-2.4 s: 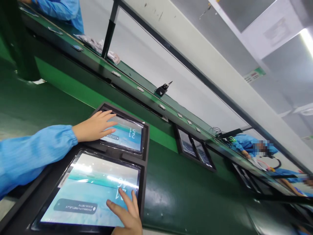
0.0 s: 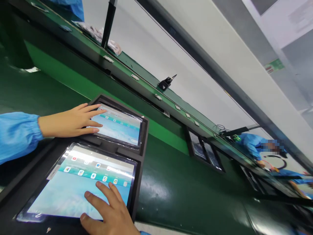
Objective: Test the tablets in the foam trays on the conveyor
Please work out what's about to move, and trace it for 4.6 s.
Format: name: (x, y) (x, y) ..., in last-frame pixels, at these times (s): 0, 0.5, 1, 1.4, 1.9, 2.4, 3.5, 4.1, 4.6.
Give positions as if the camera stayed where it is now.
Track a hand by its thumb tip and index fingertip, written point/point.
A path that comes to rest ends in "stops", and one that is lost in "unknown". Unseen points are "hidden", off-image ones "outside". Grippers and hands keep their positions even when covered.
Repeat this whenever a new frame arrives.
left hand: (96, 129)/(102, 128) (78, 131)/(93, 122) (73, 137)/(87, 126) (72, 137)/(85, 126) (71, 136)/(84, 126) (70, 136)/(83, 127) (73, 116)/(78, 111) (86, 104)/(90, 103) (87, 107)/(91, 104)
right hand: (81, 219)/(84, 216) outside/(98, 212) (121, 187)/(118, 173) (129, 176)/(126, 164) (115, 191)/(116, 172) outside/(80, 220) (127, 124)/(124, 120) (138, 115)/(134, 113) (141, 118)/(137, 119)

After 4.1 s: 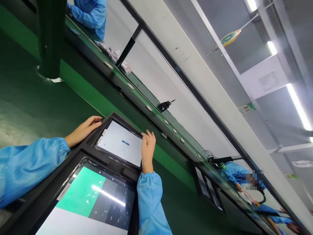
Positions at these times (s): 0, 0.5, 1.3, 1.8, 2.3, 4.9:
left hand: (102, 122)/(102, 119) (101, 125)/(102, 120) (102, 125)/(103, 121) (101, 125)/(102, 121) (94, 133)/(97, 124) unknown
right hand: (144, 137)/(139, 134) (145, 140)/(141, 139) (134, 157)/(129, 150) (134, 151)/(131, 143) (137, 201)/(148, 184) outside/(113, 220)

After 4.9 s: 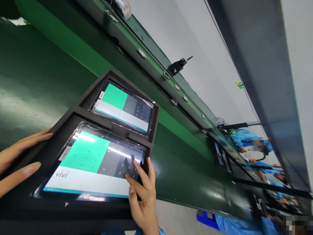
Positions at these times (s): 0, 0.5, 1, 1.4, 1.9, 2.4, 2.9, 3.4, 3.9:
right hand: (134, 186)/(124, 176) (143, 185)/(134, 178) (105, 160)/(95, 151) (94, 145)/(87, 136) (118, 144)/(109, 140) (115, 175)/(103, 171) (86, 155)/(81, 146) (86, 156)/(78, 149) (154, 105)/(163, 101)

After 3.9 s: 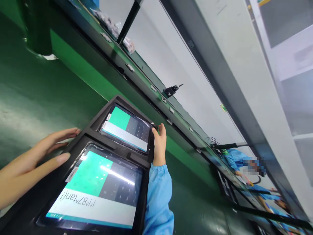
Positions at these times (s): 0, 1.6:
black foam tray holding two tablets: (110, 158) (119, 154)
left hand: (66, 147)/(75, 127) (91, 212)/(111, 200)
right hand: (151, 127)/(159, 123) (159, 126)/(152, 126)

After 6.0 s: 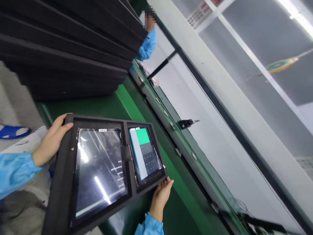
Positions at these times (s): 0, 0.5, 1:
black foam tray holding two tablets: (115, 164) (112, 163) (108, 161)
right hand: (172, 178)/(163, 174) (167, 206)/(165, 199) (160, 168)/(159, 163)

